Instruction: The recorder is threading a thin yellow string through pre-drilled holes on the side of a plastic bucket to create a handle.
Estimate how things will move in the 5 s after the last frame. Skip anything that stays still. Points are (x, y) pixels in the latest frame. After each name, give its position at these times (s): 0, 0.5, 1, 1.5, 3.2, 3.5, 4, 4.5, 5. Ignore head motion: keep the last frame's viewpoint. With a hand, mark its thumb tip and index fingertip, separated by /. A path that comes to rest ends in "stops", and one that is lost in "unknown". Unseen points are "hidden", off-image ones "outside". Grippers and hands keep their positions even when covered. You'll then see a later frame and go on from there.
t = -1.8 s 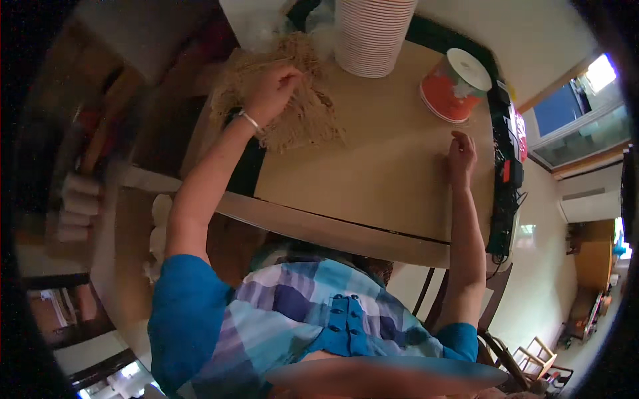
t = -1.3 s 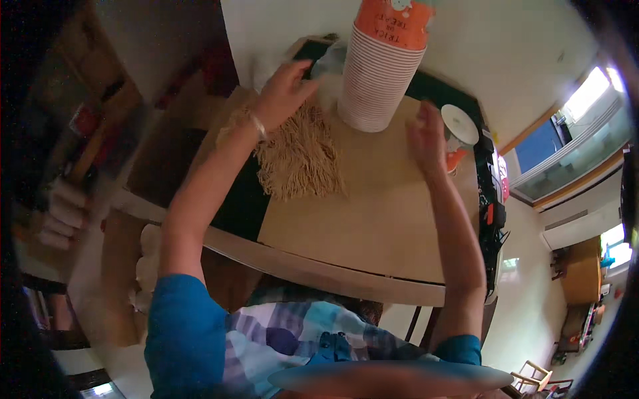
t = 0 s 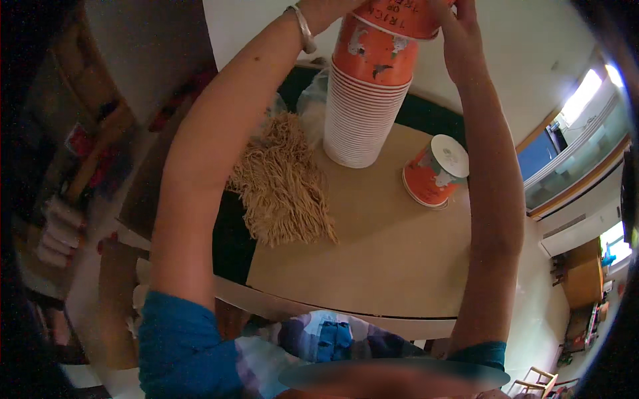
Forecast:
orange printed bucket with white interior: (399, 14) (448, 31) (388, 190) (373, 211) stops
left hand: outside outside (374, 186)/(379, 146) (357, 184)/(343, 204) (303, 194)/(305, 190) (309, 197)/(312, 195) (310, 198)/(314, 196) (312, 201)/(315, 197) (320, 234)/(323, 230)
right hand: outside (485, 21)/outside (426, 172)/(407, 182) (420, 204)/(404, 213) (403, 262)/(398, 260) (359, 278)/(355, 277) (350, 278)/(348, 274) (350, 277)/(346, 274) (335, 266)/(336, 238)

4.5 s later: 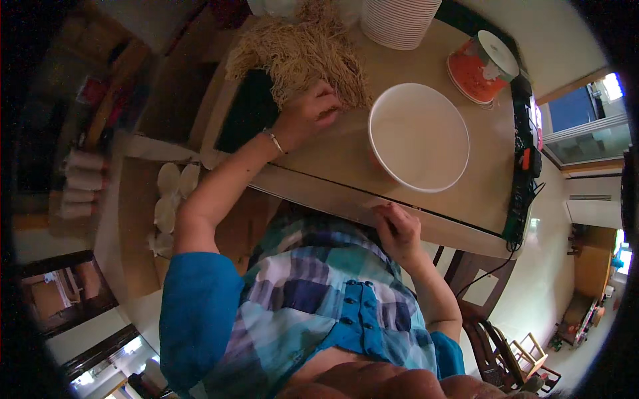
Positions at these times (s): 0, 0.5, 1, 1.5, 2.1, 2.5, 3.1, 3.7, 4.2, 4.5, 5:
thin yellow string: hidden (349, 146) (384, 175) (398, 173) (407, 189) (461, 139) (449, 197) (452, 203) (386, 118) (382, 117) (374, 114)
left hand: (334, 113)/(337, 107) (345, 161)/(348, 156) (374, 178)/(384, 173) (387, 177)/(392, 172) (398, 189)/(400, 184) (356, 105)/(361, 99) (360, 117)/(368, 104) (364, 117)/(370, 107) stops
right hand: (381, 217)/(377, 212) (364, 206)/(368, 169) (390, 181)/(380, 172) (406, 178)/(394, 184) (407, 201)/(406, 199) (537, 186)/(536, 184) (394, 123)/(392, 129) (388, 118)/(387, 129) (385, 118)/(384, 125) (383, 113)/(380, 126) (377, 114)/(375, 121)

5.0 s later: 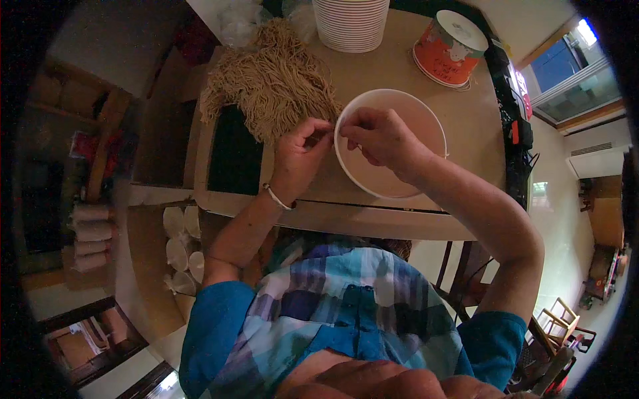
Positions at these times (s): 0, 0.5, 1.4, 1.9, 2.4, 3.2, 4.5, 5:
orange printed bucket with white interior: (390, 144) (390, 144) (394, 140) (399, 139) (399, 143) (405, 152) stops
thin yellow string: (339, 130) (337, 128) (338, 115) (338, 110) (343, 117) (356, 139) (354, 134) (358, 124)
left hand: (332, 135)/(334, 128) (331, 133)/(331, 129) (328, 107)/(331, 105) (332, 107)/(339, 83) (331, 115)/(336, 100) (356, 150)/(351, 138) (345, 142)/(347, 137) (351, 127)/(352, 122)
right hand: (342, 130)/(342, 136) (343, 129)/(342, 136) (347, 129)/(343, 119) (351, 141)/(336, 116) (356, 124)/(365, 116) (357, 115)/(362, 133) (361, 126)/(360, 134) (362, 131)/(362, 130)

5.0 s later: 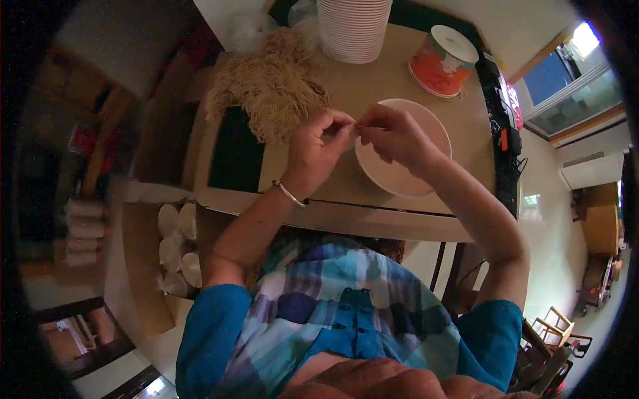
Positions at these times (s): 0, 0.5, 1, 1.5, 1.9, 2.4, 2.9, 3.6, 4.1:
right hand: (360, 132)/(359, 132) (363, 134)/(360, 133) (366, 132)/(364, 136) (367, 136)/(362, 136) (365, 129)/(367, 129) (369, 130)/(371, 120) (370, 129)/(372, 125) (368, 131)/(366, 135) (366, 129)/(365, 126)

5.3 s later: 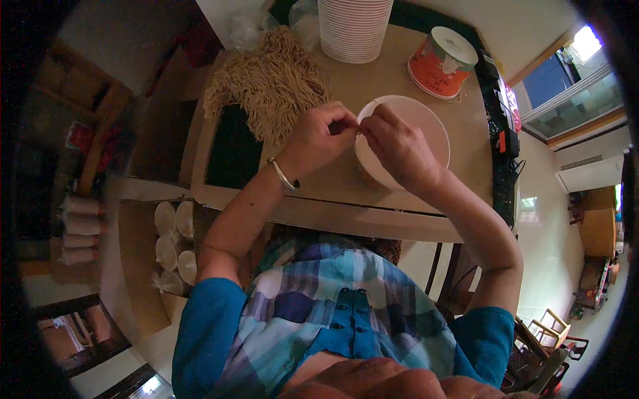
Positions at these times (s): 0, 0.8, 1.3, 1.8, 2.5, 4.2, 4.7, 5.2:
right hand: (372, 138)/(368, 130) (368, 134)/(368, 137) (369, 133)/(367, 135) (375, 133)/(372, 130) (375, 127)/(374, 122) (367, 123)/(369, 120) (365, 120)/(369, 118) (374, 110)/(359, 99)

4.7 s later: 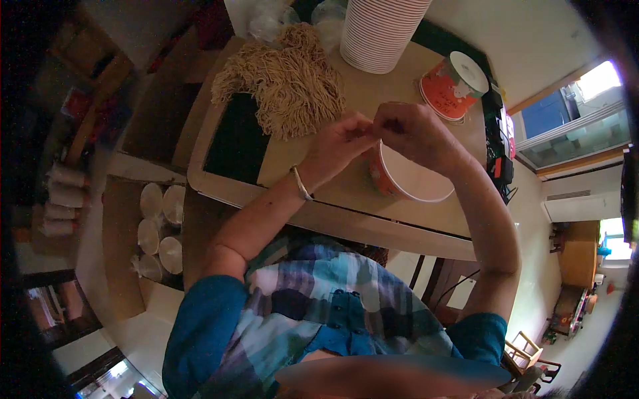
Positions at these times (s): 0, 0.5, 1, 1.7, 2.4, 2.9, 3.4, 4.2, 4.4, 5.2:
orange printed bucket with white interior: (410, 163) (412, 163) (411, 160) (420, 157) (417, 156) (417, 158) (415, 163) (408, 175) (430, 178) (431, 187)
thin yellow string: (377, 133) (384, 132) (383, 129) (404, 126) (447, 161) (436, 153) (430, 143) (418, 141) (419, 142) (426, 146)
left hand: (375, 138)/(377, 132) (377, 139)/(375, 139) (375, 143)/(372, 140) (372, 144)/(370, 142) (369, 142)/(368, 142) (378, 181)/(375, 178) (353, 174)/(357, 174) (405, 140)/(401, 135) (400, 172)/(392, 164) (432, 157)/(424, 150)
right hand: (383, 132)/(386, 131) (392, 124)/(380, 111) (390, 117)/(381, 108) (457, 95)/(451, 85) (461, 164)/(462, 154) (452, 146)/(453, 145) (443, 134)/(443, 130) (426, 169)/(425, 164) (425, 159)/(422, 151) (438, 154)/(443, 124)

